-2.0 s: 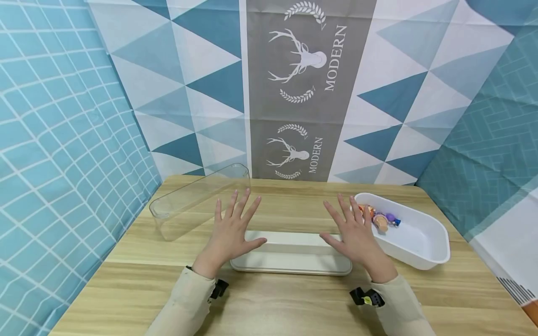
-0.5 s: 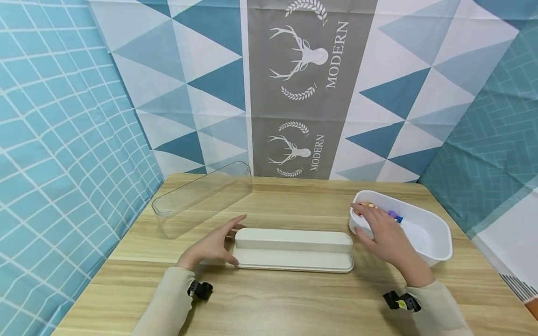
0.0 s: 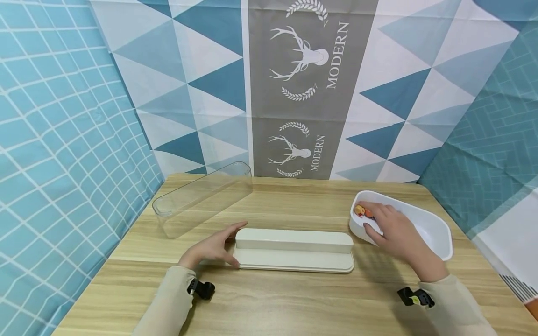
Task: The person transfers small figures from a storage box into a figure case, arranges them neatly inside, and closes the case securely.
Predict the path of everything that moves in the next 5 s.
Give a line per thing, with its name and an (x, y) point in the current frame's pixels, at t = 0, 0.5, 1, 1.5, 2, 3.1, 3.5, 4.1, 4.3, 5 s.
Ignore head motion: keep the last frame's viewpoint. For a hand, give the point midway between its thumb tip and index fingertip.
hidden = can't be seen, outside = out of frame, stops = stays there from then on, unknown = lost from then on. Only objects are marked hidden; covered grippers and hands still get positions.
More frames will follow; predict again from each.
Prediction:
right hand: (359, 215) (367, 213) (370, 208) (373, 205) (375, 209) (377, 217) (378, 220) (384, 226) (382, 224) (384, 214)

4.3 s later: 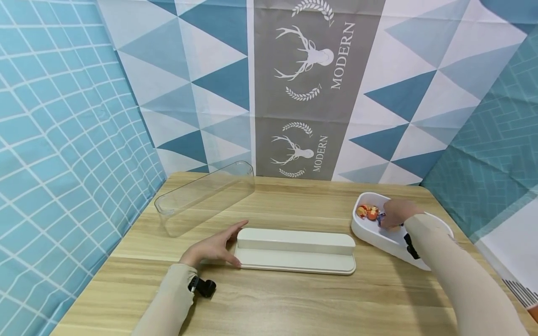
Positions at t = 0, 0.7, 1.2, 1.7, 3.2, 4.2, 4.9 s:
blue and pink figure: (382, 218) (388, 211) (387, 204) (386, 195) (362, 187) (328, 211) (301, 225)
right hand: (385, 226) (387, 216) (388, 210) (386, 201) (358, 193) (324, 218) (295, 234)

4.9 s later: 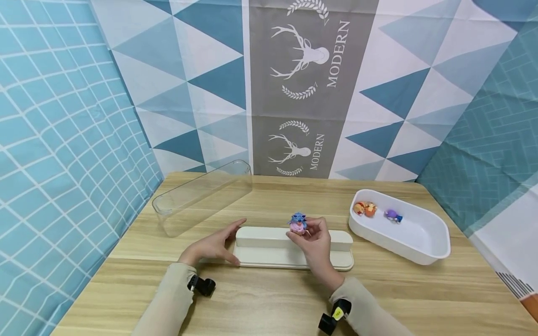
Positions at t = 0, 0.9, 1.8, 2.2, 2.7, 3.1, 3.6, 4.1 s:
blue and pink figure: (298, 223) (276, 236) (261, 243) stops
right hand: (293, 232) (267, 239) (252, 247) stops

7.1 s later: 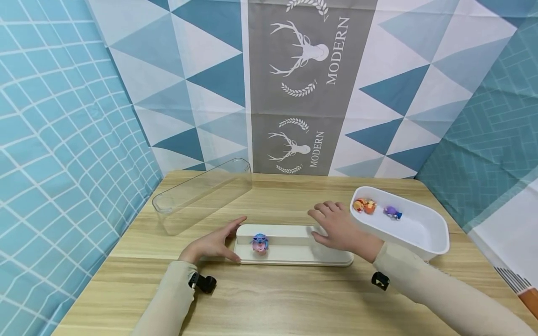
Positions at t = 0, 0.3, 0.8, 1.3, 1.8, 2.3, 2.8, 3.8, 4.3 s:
right hand: (306, 224) (320, 214) (336, 204) (355, 200) (370, 201) (381, 206) (386, 211) (384, 217) (384, 222)

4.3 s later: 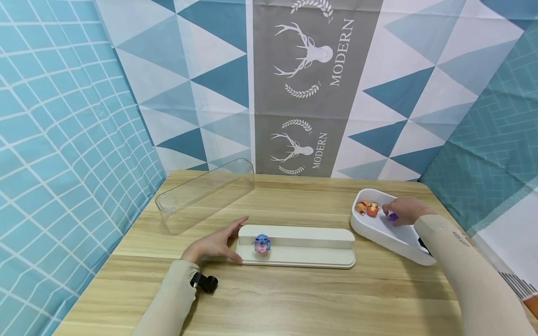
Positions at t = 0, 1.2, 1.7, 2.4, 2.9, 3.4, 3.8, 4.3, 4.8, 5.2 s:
small purple figure: (393, 217) (394, 210) (387, 201) (376, 196) (360, 198) (344, 204) (329, 214) (310, 230) (295, 239) (290, 241)
right hand: (387, 224) (390, 212) (384, 201) (374, 195) (359, 197) (342, 204) (327, 214) (308, 230) (290, 238) (285, 240)

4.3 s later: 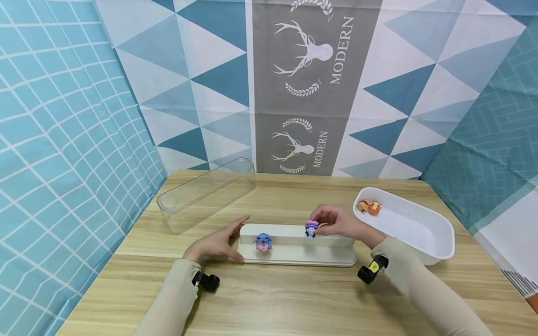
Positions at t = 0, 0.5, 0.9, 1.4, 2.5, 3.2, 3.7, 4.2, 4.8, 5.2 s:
small purple figure: (311, 229) (296, 238) (291, 240) (288, 241) (285, 243) stops
right hand: (309, 229) (291, 237) (286, 239) (282, 240) (280, 246) (280, 252) (280, 251) (279, 248) (284, 247) (296, 238)

